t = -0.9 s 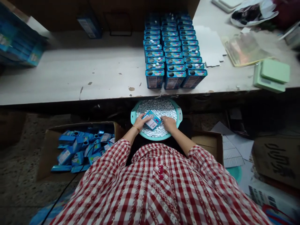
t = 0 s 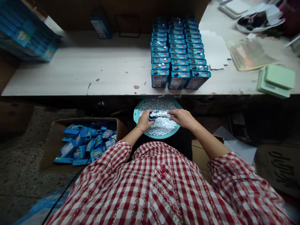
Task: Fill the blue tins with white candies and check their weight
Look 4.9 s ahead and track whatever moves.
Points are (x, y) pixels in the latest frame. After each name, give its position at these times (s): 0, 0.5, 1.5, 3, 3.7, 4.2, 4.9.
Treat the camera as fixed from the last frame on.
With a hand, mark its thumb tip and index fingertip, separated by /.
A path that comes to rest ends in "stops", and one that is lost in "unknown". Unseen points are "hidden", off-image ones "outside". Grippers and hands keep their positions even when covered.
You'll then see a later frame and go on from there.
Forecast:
blue candy tin: (154, 116) (154, 115) (145, 116) (152, 118) (152, 115) (149, 115) (143, 115)
left hand: (153, 120)/(153, 113) (154, 120)/(154, 112) (145, 115)/(141, 111) (152, 115)/(149, 112) (155, 119)/(153, 113) (154, 119)/(152, 112) (145, 117)/(141, 111)
right hand: (171, 118)/(168, 114) (168, 116)/(166, 114) (165, 121)/(164, 117) (163, 121)/(161, 118) (168, 118)/(166, 113) (171, 116)/(170, 114) (164, 121)/(163, 117)

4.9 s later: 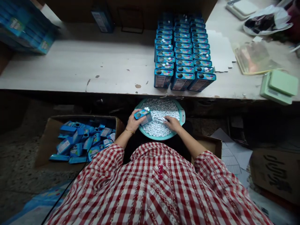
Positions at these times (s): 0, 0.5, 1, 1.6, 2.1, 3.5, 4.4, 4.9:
metal scoop: (162, 120) (160, 116) (157, 117) (163, 120) (164, 117) (175, 111) (170, 116) (168, 118)
blue candy tin: (144, 116) (150, 117) (152, 116) (148, 116) (144, 115) (150, 109) (142, 74) (142, 74)
left hand: (145, 118)/(142, 111) (154, 120)/(151, 113) (154, 120)/(152, 113) (150, 116)/(146, 112) (148, 118)/(144, 111) (152, 114)/(150, 107) (91, 99)/(89, 100) (107, 131)/(100, 129)
right hand: (164, 122)/(164, 118) (167, 120)/(167, 117) (166, 118)/(166, 119) (164, 122)/(163, 119) (170, 121)/(168, 116) (182, 115)/(181, 111) (174, 121)/(176, 117) (171, 122)/(175, 118)

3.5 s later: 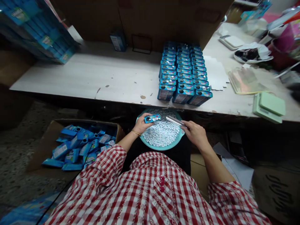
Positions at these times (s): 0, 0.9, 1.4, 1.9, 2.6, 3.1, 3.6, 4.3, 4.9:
metal scoop: (176, 122) (170, 126) (169, 128) (167, 128) (171, 132) (162, 130) (164, 126) (161, 124) (163, 131)
blue candy tin: (152, 119) (148, 87) stops
blue candy tin: hidden hidden hidden hidden (134, 150) (134, 139) (145, 123) (154, 124) (155, 128)
left hand: (154, 124)/(152, 117) (98, 105)/(95, 106) (106, 138)/(99, 135) (103, 132)/(101, 130) (129, 149)/(134, 145) (136, 144)/(136, 136) (146, 128)/(144, 121) (153, 129)/(154, 121) (155, 128)/(153, 125)
right hand: (182, 126)/(181, 122) (175, 132)/(176, 127) (172, 133)/(175, 129) (169, 133)/(173, 130) (176, 136)/(175, 132) (162, 133)/(162, 131) (168, 130)/(166, 126) (168, 127)/(168, 126) (163, 132)/(162, 130)

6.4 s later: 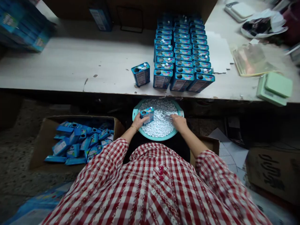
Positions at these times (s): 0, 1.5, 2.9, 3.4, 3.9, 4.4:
metal scoop: (169, 116) (171, 118) (157, 118) (170, 117) (164, 121) (161, 117)
right hand: (171, 120)/(170, 118) (176, 122)/(176, 119) (163, 121)/(164, 118) (177, 122)/(177, 118) (167, 124)/(167, 122) (167, 121)/(165, 117)

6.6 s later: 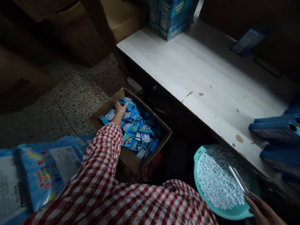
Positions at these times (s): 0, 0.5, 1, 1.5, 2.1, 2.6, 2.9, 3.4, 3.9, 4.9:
metal scoop: hidden (226, 170) (222, 167) (233, 186) (239, 195) (241, 204) (242, 213) (244, 199) (221, 185) (259, 209)
blue candy tin: hidden hidden hidden (142, 157) (195, 159) (217, 201) (219, 222) (218, 177) (222, 182) (230, 183)

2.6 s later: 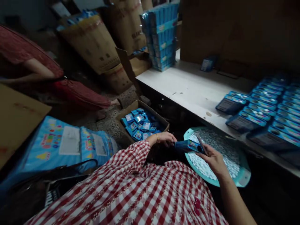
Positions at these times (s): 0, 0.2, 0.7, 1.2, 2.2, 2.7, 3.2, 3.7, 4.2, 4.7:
metal scoop: (201, 144) (197, 143) (224, 163) (211, 162) (220, 152) (226, 166) (212, 156) (219, 151) (227, 159) (208, 156)
blue candy tin: (188, 147) (184, 151) (195, 141) (204, 150) (207, 147) (196, 138) (198, 140) (204, 143) (201, 141) (198, 143)
left hand: (173, 142)/(175, 142) (173, 144)/(177, 137) (198, 141)/(194, 137) (208, 146)/(202, 143) (205, 150)/(209, 145) (198, 139)/(195, 132) (198, 139)/(195, 132) (203, 148)/(207, 141) (200, 144)/(200, 136) (199, 143)/(196, 135)
right hand: (196, 153)/(197, 144) (196, 156)/(193, 146) (231, 175)/(229, 168) (210, 160)/(208, 156) (230, 161)/(228, 159) (232, 174)/(232, 170) (214, 160)/(214, 156) (228, 162)/(225, 156) (237, 171)/(235, 167) (208, 159)/(209, 154)

